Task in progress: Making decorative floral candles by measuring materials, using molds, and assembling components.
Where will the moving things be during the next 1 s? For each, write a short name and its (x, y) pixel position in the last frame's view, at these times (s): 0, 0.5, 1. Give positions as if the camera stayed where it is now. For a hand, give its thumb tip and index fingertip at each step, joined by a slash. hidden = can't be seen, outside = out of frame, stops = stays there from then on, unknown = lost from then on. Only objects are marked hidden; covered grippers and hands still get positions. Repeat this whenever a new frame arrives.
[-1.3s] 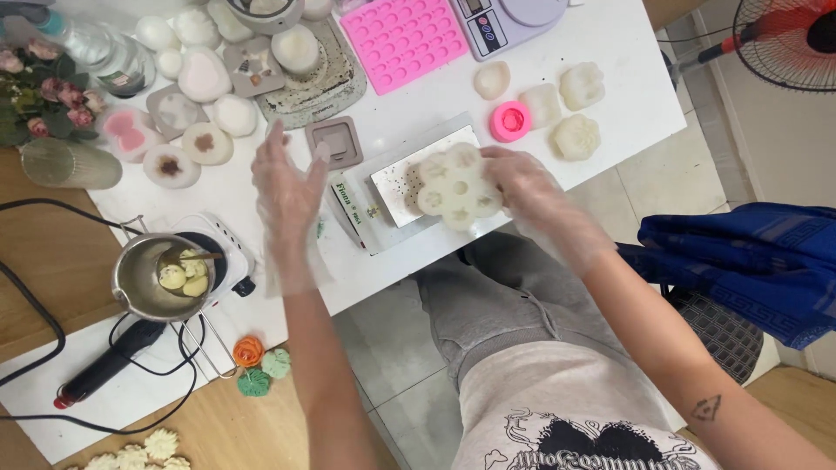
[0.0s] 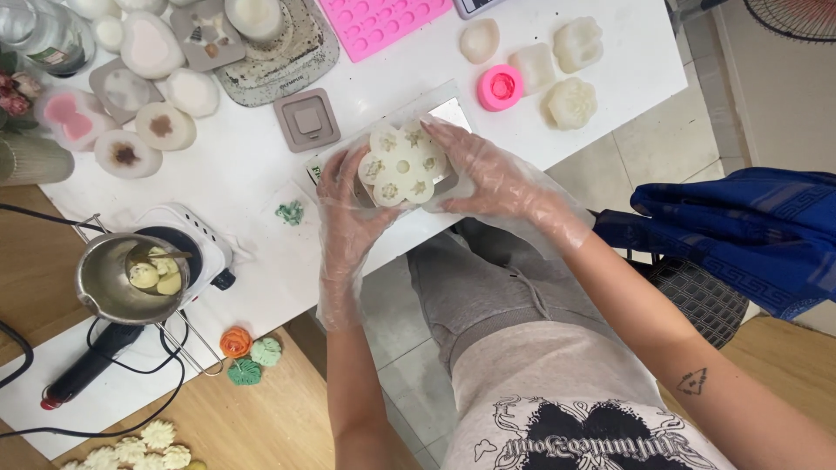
left hand: (408, 211)/(363, 149) (501, 225)/(470, 213) (718, 173)/(694, 178)
right hand: (443, 209)/(429, 118) (495, 123)/(571, 48) (742, 30)/outside

